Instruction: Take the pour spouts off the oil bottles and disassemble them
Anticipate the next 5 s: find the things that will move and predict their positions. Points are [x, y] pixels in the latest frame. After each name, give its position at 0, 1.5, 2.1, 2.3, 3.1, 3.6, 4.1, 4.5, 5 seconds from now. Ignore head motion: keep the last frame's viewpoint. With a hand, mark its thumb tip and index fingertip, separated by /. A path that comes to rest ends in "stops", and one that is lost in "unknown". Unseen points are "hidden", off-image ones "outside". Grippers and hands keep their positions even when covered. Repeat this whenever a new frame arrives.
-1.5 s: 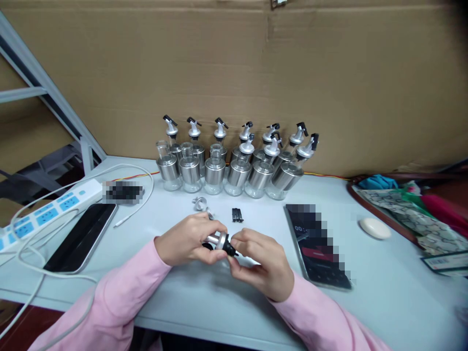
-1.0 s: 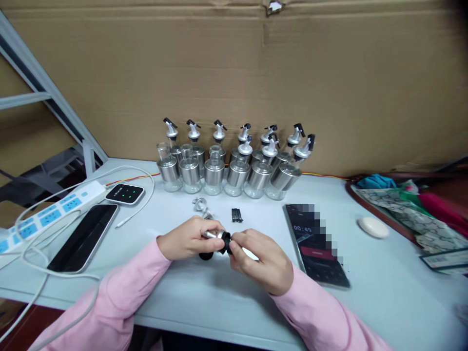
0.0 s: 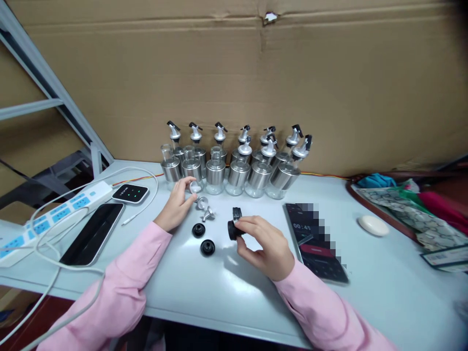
black rubber stopper: [233, 230] [220, 236] [213, 235] stops
silver pour spout: [192, 187] [201, 197] [204, 197] [205, 197] hidden hidden hidden hidden hidden
left hand: [196, 194]/[197, 181] [210, 205]/[213, 200] [210, 205]/[215, 200] [210, 207]/[214, 198] [210, 205]/[212, 195] stops
right hand: [241, 235]/[233, 230] [229, 239]/[220, 230] [219, 238]/[212, 232] [215, 251]/[211, 240] [216, 253]/[211, 255] [232, 237]/[222, 237] [237, 238]/[231, 232] [230, 236]/[225, 229] [244, 170]/[253, 154]

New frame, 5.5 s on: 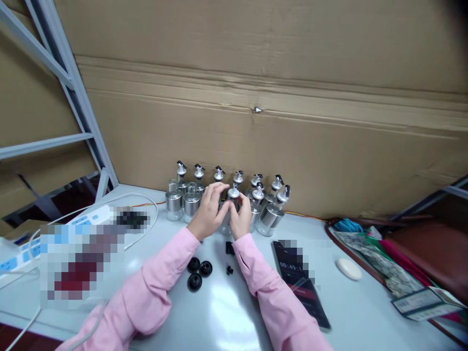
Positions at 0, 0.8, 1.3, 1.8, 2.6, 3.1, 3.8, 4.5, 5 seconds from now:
glass oil bottle with steel sleeve: [232, 214] [232, 240] hidden hidden [229, 216] [229, 214] [227, 215] [228, 212] [229, 210]
silver pour spout: [233, 192] [235, 221] [237, 234] [223, 226] [215, 205] [217, 203] [209, 199] [216, 221] [214, 248]
black spout lever: [235, 185] [240, 221] [241, 228] [222, 224] [218, 200] [214, 203] [215, 210] [217, 218] [220, 245]
left hand: [227, 203]/[229, 188] [253, 215]/[244, 218] [258, 233]/[252, 228] [245, 218]/[235, 220] [230, 213]/[216, 202] [224, 210]/[217, 205] [217, 203]/[211, 204] [217, 208]/[209, 226] [219, 255]/[214, 252]

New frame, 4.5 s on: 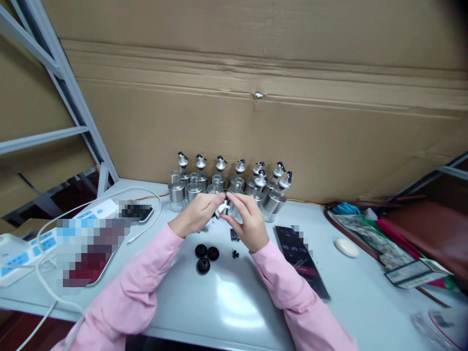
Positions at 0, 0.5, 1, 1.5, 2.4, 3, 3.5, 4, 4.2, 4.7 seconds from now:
silver pour spout: [222, 208] [221, 234] [219, 246] [214, 232] [146, 228] [215, 231] [211, 233] stops
black spout lever: [224, 205] [228, 232] [242, 230] [246, 235] [242, 233] [241, 233] [238, 233] stops
small black spout cap: hidden hidden [228, 237] [217, 230] [220, 227] [222, 225] [217, 226] stops
left hand: [223, 195]/[215, 213] [227, 240]/[221, 238] [225, 245]/[223, 246] [217, 234]/[221, 228] [150, 227]/[148, 236] [218, 229]/[215, 228] [216, 232]/[213, 235] stops
right hand: [223, 215]/[225, 194] [225, 241]/[223, 221] [250, 224]/[243, 233] [246, 227]/[247, 235] [250, 235]/[241, 235] [248, 235]/[238, 231] [245, 237]/[235, 231] [242, 241]/[233, 235] [240, 242]/[233, 237] [238, 241]/[233, 240]

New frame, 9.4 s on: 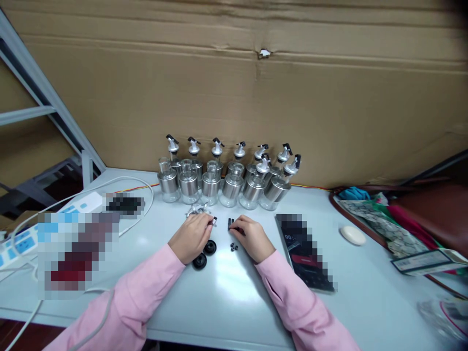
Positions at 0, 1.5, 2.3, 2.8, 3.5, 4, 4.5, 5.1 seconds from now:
silver pour spout: [210, 223] [212, 233] [211, 229] [207, 229] [207, 229] [209, 228] stops
black spout lever: [233, 222] hidden hidden [243, 223] stops
small black spout cap: [215, 218] [219, 233] [234, 224] [235, 235] [232, 240] [233, 244] stops
left hand: [210, 225]/[214, 224] [212, 235]/[219, 231] [213, 229]/[217, 230] [211, 228]/[214, 228] [211, 228]/[215, 228] [213, 227]/[214, 229] stops
right hand: [232, 229]/[228, 231] [221, 237]/[218, 237] [235, 227]/[234, 227] [237, 236]/[234, 241] [237, 240]/[229, 243] [237, 253]/[229, 245] [234, 252]/[228, 247] [234, 257]/[230, 249]

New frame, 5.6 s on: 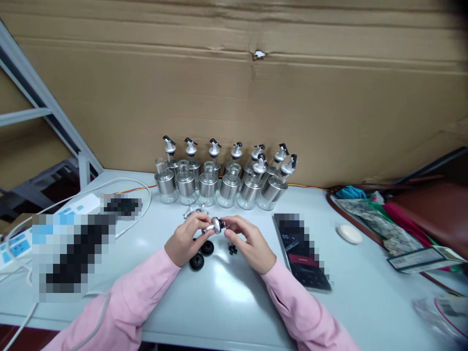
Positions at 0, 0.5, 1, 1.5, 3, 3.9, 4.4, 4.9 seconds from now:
silver pour spout: [215, 226] [217, 236] [214, 236] [215, 239] [215, 230] [214, 235] [210, 235] [208, 231]
left hand: [211, 231]/[211, 230] [220, 247]/[221, 230] [219, 243]/[220, 229] [220, 246]/[224, 234] [223, 241]/[222, 229] [216, 243]/[219, 228] [216, 247]/[218, 229] [215, 247]/[216, 230]
right hand: [225, 230]/[220, 224] [224, 241]/[224, 233] [221, 240]/[221, 232] [217, 242]/[221, 236] [226, 245]/[216, 245] [217, 239]/[221, 237] [220, 244]/[214, 240] [222, 245]/[213, 241]

